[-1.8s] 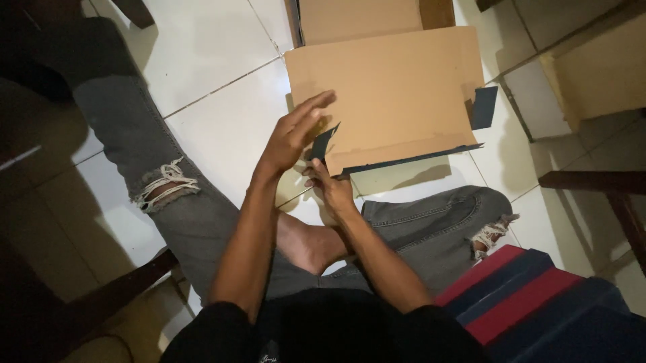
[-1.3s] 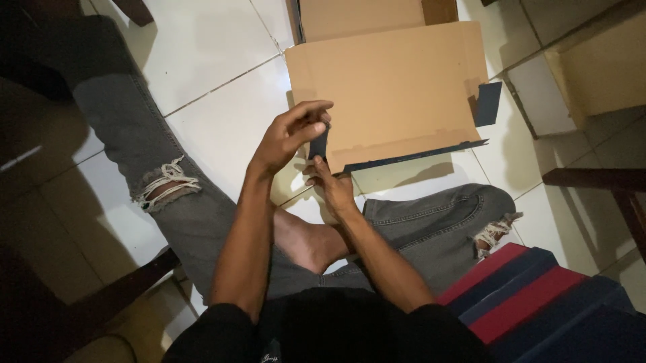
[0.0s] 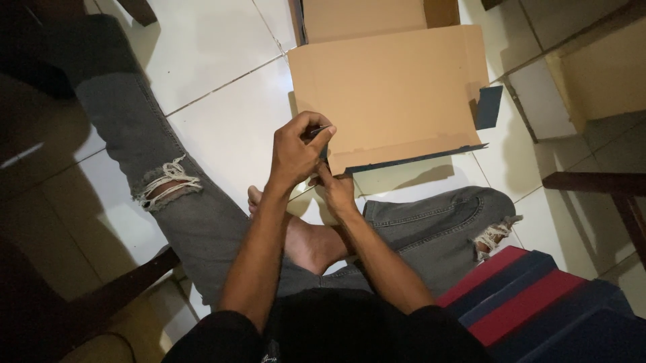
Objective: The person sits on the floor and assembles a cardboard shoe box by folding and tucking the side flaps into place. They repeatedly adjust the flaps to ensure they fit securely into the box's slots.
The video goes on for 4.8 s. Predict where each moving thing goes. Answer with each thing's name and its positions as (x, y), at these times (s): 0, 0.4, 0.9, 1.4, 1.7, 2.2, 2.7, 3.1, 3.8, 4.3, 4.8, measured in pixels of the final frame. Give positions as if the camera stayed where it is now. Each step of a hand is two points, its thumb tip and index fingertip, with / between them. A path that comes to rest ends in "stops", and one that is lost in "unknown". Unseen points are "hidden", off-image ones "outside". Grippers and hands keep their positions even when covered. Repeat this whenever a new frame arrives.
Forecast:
left hand: (333, 131)/(330, 124) (329, 134)/(324, 120) (325, 133)/(319, 117) (319, 148)/(309, 146) (320, 149)/(314, 152) (318, 154)/(306, 160) (318, 167)/(309, 172) (299, 145)/(306, 139) (318, 146)/(319, 133) (332, 151)/(317, 100) (333, 157)/(336, 140)
right hand: (318, 171)/(318, 162) (317, 167)/(318, 159) (318, 163)/(320, 156) (318, 160)/(318, 162) (319, 163)/(318, 168) (319, 165)/(319, 169) (323, 163)/(324, 168) (327, 166)/(328, 173) (327, 174)/(323, 176) (334, 176)/(335, 176) (337, 188)/(340, 188)

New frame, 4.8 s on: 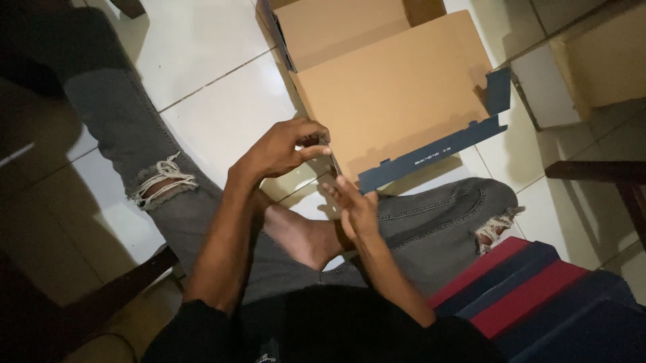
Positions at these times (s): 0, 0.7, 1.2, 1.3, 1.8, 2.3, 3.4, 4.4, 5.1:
navy Reebok cardboard shoe box: (393, 79) (393, 78) (394, 76) (388, 76) (391, 77) (390, 79) (373, 86) (364, 91) (362, 89)
left hand: (329, 152)/(332, 135) (345, 148)/(346, 133) (339, 155)/(336, 144) (338, 152)/(336, 144) (331, 154)/(328, 150) (331, 142)/(331, 156) (315, 138)/(312, 148) (303, 134)/(304, 145) (279, 101)/(283, 116)
right hand: (334, 184)/(337, 184) (348, 171)/(345, 163) (343, 173)/(344, 173) (336, 173)/(340, 173) (340, 169)/(343, 166) (338, 171)/(335, 171) (324, 180)/(320, 177) (322, 183)/(320, 184) (318, 183)/(316, 192)

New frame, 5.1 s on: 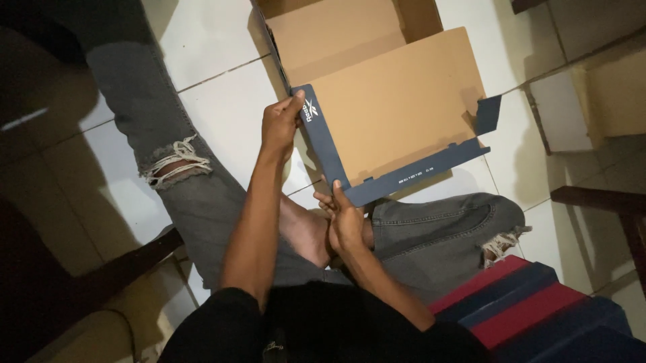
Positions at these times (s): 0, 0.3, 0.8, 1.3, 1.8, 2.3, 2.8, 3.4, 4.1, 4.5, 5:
navy Reebok cardboard shoe box: (389, 93) (388, 93) (388, 92) (387, 89) (385, 82) (346, 76) (340, 75) (339, 78) (332, 80) stops
left hand: (303, 96)/(305, 111) (296, 93)/(303, 101) (315, 116)/(312, 131) (334, 157)/(324, 174) (335, 161)/(330, 162) (273, 122)/(274, 127) (265, 120)/(268, 120) (195, 114)/(230, 90) (392, 166)/(385, 155) (397, 153)/(388, 142) (399, 148)/(393, 139)
right hand: (334, 181)/(331, 190) (333, 180)/(334, 189) (332, 178)/(333, 188) (335, 176)/(333, 183) (332, 176)/(328, 179) (445, 157)/(433, 148) (419, 143)/(424, 143) (391, 166)/(397, 173) (387, 175)/(389, 179) (382, 178)/(385, 177) (387, 164)/(393, 152)

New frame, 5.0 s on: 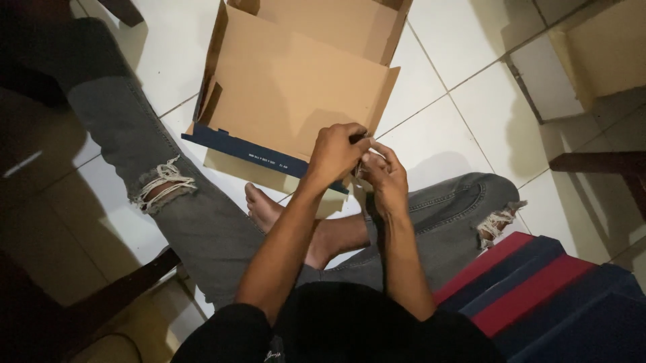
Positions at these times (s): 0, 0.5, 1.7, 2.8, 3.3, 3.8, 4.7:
navy Reebok cardboard shoe box: (297, 79) (296, 79) (297, 81) (312, 65) (318, 69) (313, 75) (306, 77)
left hand: (372, 139)/(367, 131) (362, 141)/(363, 133) (353, 143)/(353, 125) (272, 159)/(284, 176) (265, 153)/(270, 179) (287, 163)/(286, 182) (283, 162)/(279, 184)
right hand: (364, 157)/(370, 144) (361, 154)/(358, 146) (352, 154)/(358, 153) (281, 156)/(291, 161) (315, 148)/(319, 164) (307, 155)/(307, 167) (310, 153)/(307, 170)

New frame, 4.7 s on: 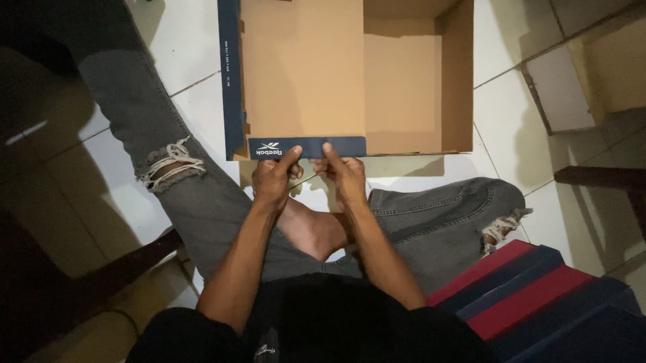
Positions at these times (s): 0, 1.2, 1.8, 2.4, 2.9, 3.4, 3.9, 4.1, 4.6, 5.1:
navy Reebok cardboard shoe box: (329, 67) (328, 62) (338, 59) (343, 62) (356, 61) (375, 59) (366, 86) (359, 92) (369, 90) (373, 90)
left hand: (299, 150)/(293, 172) (290, 145)/(293, 164) (267, 141)/(287, 144) (275, 142)/(286, 139) (292, 149)/(283, 134) (290, 144)/(295, 132) (234, 133)/(245, 117) (249, 136)/(252, 137) (273, 139)/(266, 129) (284, 146)/(275, 131)
right hand: (325, 144)/(320, 161) (375, 139)/(352, 149) (365, 143)/(353, 133) (342, 153)/(342, 143) (342, 143)/(348, 139) (375, 140)/(387, 124) (411, 151)/(418, 131) (416, 150)/(426, 125) (338, 169)/(336, 165) (317, 168)/(312, 163)

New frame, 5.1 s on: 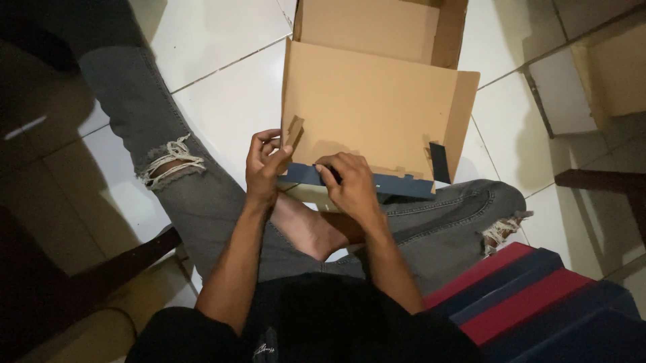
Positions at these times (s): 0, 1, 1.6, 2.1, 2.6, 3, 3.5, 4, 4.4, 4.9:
navy Reebok cardboard shoe box: (376, 91) (376, 92) (375, 92) (378, 90) (379, 90) (376, 91) (375, 91) (377, 91) (379, 93) (387, 101)
left hand: (286, 146)/(277, 131) (289, 154)/(279, 124) (289, 154)/(279, 123) (289, 153)/(278, 123) (273, 181)/(292, 153) (295, 177)/(293, 160) (294, 173)/(292, 159) (293, 171)/(297, 166) (292, 172)/(297, 169) (298, 178)/(301, 173)
right hand: (319, 168)/(314, 163) (324, 177)/(328, 152) (322, 198)/(313, 175) (319, 194)/(307, 167) (321, 185)/(318, 162) (319, 179)/(319, 146) (317, 174)/(317, 153) (318, 175)/(318, 155) (322, 182)/(330, 148) (321, 187)/(344, 143)

